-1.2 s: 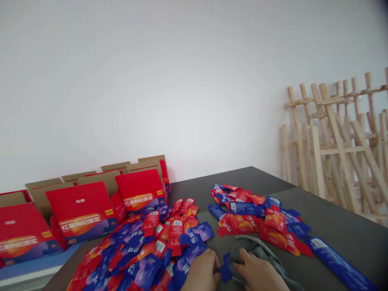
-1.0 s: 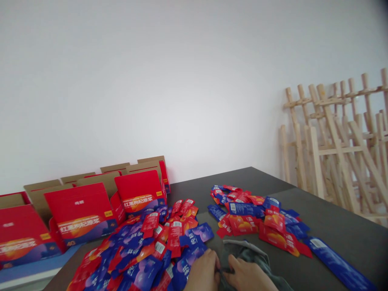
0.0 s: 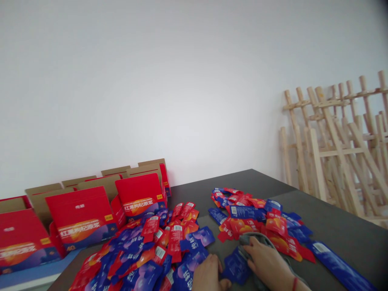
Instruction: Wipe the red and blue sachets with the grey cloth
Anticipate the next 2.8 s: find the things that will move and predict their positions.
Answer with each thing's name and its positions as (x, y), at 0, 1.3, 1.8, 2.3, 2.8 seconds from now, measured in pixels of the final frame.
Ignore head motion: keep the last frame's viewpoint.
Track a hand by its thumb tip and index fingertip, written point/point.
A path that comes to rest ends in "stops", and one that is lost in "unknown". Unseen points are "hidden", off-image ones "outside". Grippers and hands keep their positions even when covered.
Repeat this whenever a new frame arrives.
grey cloth: (255, 242) hidden hidden (261, 249) (260, 248)
blue sachet: (237, 265) (211, 251) (212, 255) (213, 260) (213, 260)
blue sachet: (218, 216) (218, 216) (221, 216) (225, 242) (251, 279)
left hand: (225, 290)/(221, 275) (193, 253)/(193, 237) (214, 217)/(220, 211) (220, 244)/(221, 236) (237, 283)/(237, 285)

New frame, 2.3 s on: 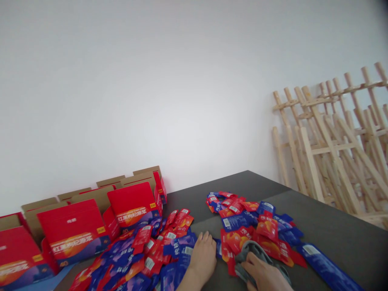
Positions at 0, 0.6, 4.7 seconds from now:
blue sachet: (218, 249) (242, 288) hidden
left hand: (214, 252)/(215, 243) outside unknown
right hand: (255, 283)/(242, 274) (254, 269)/(246, 268) unknown

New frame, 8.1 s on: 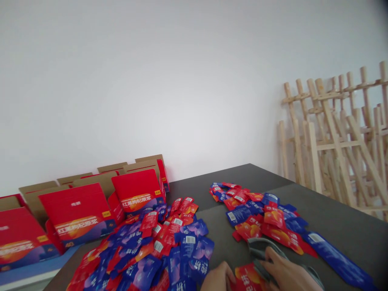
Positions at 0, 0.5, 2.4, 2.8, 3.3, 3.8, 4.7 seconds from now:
grey cloth: (267, 251) (257, 255) (278, 252) (265, 251) (276, 251) (261, 251) hidden
red sachet: (249, 278) (237, 281) (255, 277) (248, 279) (249, 277) (248, 272) (249, 273)
left hand: outside/(235, 285) (234, 288)/(232, 274) (233, 285)/(230, 272) outside/(228, 276) outside/(228, 273) (223, 279)/(226, 268) (227, 289)/outside
right hand: (278, 285)/(262, 275) (258, 287)/(244, 281) (285, 284)/(266, 266) (272, 280)/(258, 273) (270, 273)/(255, 258) (272, 275)/(254, 261) unknown

